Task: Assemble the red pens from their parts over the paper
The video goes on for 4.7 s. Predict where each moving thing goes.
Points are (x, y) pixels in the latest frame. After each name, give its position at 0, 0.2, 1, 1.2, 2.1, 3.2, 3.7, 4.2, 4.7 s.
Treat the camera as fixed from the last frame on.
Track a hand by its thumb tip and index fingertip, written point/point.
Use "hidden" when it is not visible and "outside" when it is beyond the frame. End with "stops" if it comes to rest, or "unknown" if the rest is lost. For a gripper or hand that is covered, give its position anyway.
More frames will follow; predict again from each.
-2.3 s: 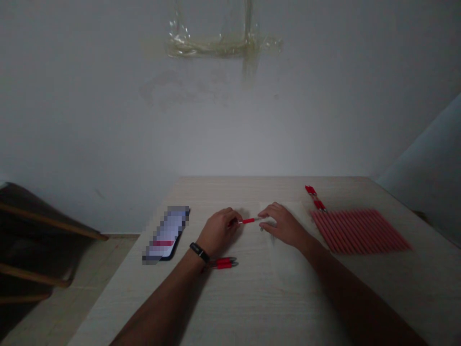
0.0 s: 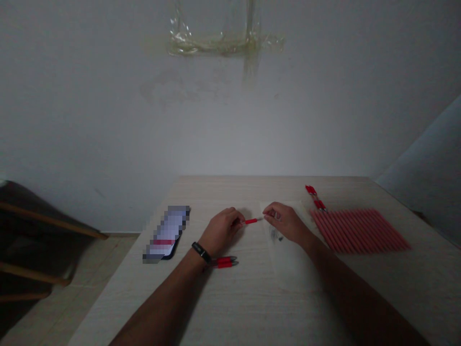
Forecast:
silver pen tip cone: (281, 238) (281, 238) (289, 225) (277, 218) (262, 218) (261, 222) (249, 256) (249, 256) hidden
right hand: (266, 216)/(265, 216) (267, 218)/(265, 219) (288, 233)/(292, 234) (277, 221)/(278, 224) (264, 221)/(262, 218) (260, 220)/(255, 218) (260, 224)/(263, 219) (237, 334)/(216, 307) (225, 325)/(223, 308)

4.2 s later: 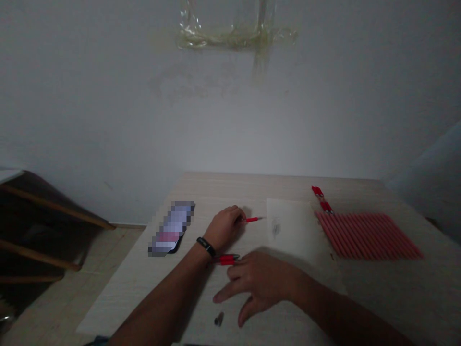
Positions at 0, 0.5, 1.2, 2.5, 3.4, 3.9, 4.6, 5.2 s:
red retractable pen: (243, 221) (244, 220) (244, 222) (245, 222) (246, 223) (236, 263) (243, 271) (250, 271)
left hand: (241, 223)/(244, 223) (243, 221)/(245, 222) (242, 222)/(244, 222) (244, 227)/(246, 225) (245, 224)/(248, 224) (239, 272)/(239, 268) (244, 278)/(246, 275) (252, 276)/(252, 274)
right hand: (237, 332)/(218, 304) (226, 323)/(224, 305) (226, 322)/(232, 311) (267, 222)/(267, 222) (267, 224)/(264, 213) outside outside/(239, 332) unknown

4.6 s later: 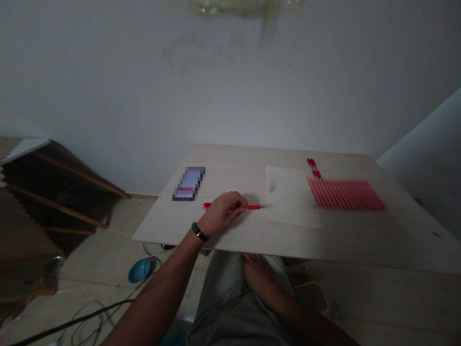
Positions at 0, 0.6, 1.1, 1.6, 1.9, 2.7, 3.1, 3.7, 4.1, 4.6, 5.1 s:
red retractable pen: (244, 207) (249, 208) (250, 191) (247, 174) (248, 176) stops
silver pen tip cone: hidden hidden hidden (271, 173) (267, 176) stops
left hand: (245, 210)/(247, 210) (251, 211)/(251, 211) (250, 193)/(251, 193) (247, 177)/(249, 176) (247, 177)/(249, 178) (251, 179)/(253, 180) (252, 178)/(252, 180) (251, 178)/(252, 184) (253, 181)/(253, 181) stops

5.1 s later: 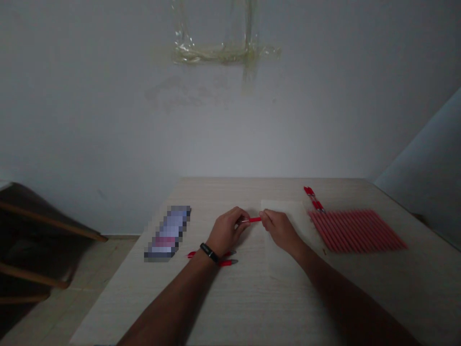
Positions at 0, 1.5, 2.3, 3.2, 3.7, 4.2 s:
red retractable pen: (246, 221) (230, 209) (231, 207) (259, 206) (282, 204) (279, 207)
silver pen tip cone: (263, 218) (209, 209) (209, 208) (250, 211) (270, 213) (269, 216)
left hand: (250, 222)/(248, 221) (238, 209)/(237, 206) (239, 209)/(239, 206) (242, 211)/(239, 213) (272, 264)/(276, 245) (269, 264)/(275, 249)
right hand: (262, 213)/(266, 227) (263, 220)/(254, 208) (263, 221)/(255, 208) (272, 206)/(270, 206) (279, 201)/(279, 208) (276, 206)/(276, 211)

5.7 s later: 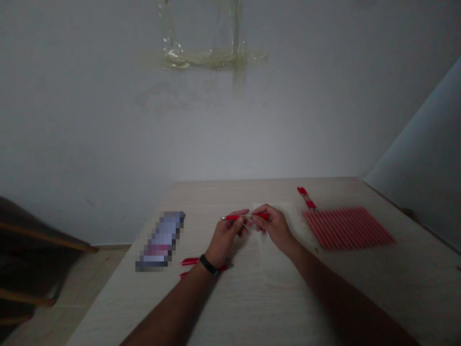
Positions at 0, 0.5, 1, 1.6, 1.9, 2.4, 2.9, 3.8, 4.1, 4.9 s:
red retractable pen: (246, 216) (230, 210) (230, 210) (238, 214) (252, 211) (242, 213) (235, 216) (316, 197) (313, 198) (312, 198)
silver pen tip cone: (223, 218) (208, 214) (209, 213) (217, 214) (228, 221) (250, 234) hidden hidden hidden hidden
left hand: (245, 218)/(249, 213) (230, 210)/(234, 207) (231, 211)/(235, 207) (238, 214)/(242, 210) (240, 219)/(241, 218) (250, 229)/(247, 227) (248, 226)/(243, 229) (244, 224)/(246, 222) (244, 224)/(246, 222) (243, 227)/(244, 227)
right hand: (254, 217)/(255, 216) (259, 215)/(254, 206) (262, 213)/(254, 208) (258, 216)/(257, 212) (268, 206)/(267, 204) (252, 220)/(255, 218) (248, 229)/(248, 226) (320, 203)/(324, 208) (318, 205)/(322, 209) (287, 201)/(287, 205)

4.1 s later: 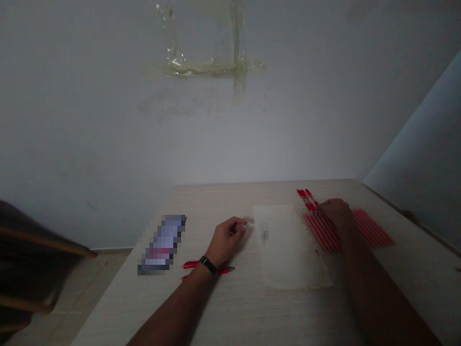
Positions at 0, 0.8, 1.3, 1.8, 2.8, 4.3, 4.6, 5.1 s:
red retractable pen: (200, 263) (200, 263) (200, 263) (214, 246) (229, 232) stops
silver pen tip cone: (230, 259) (230, 259) (230, 259) (230, 251) (246, 234) (247, 231) (248, 231) (253, 224)
left hand: (245, 226)/(247, 225) (244, 230)/(245, 230) (230, 254)/(231, 250) (225, 258)/(224, 249) (242, 235)/(242, 237) (241, 231)/(244, 233) (243, 232)/(244, 234) (239, 230)/(242, 235)
right hand: (318, 207)/(322, 211) (287, 204)/(287, 207) (257, 243)/(252, 234) (258, 240)/(254, 234) (247, 234)/(250, 238) (249, 229)/(250, 234) (248, 231)/(249, 234) (255, 228)/(252, 227)

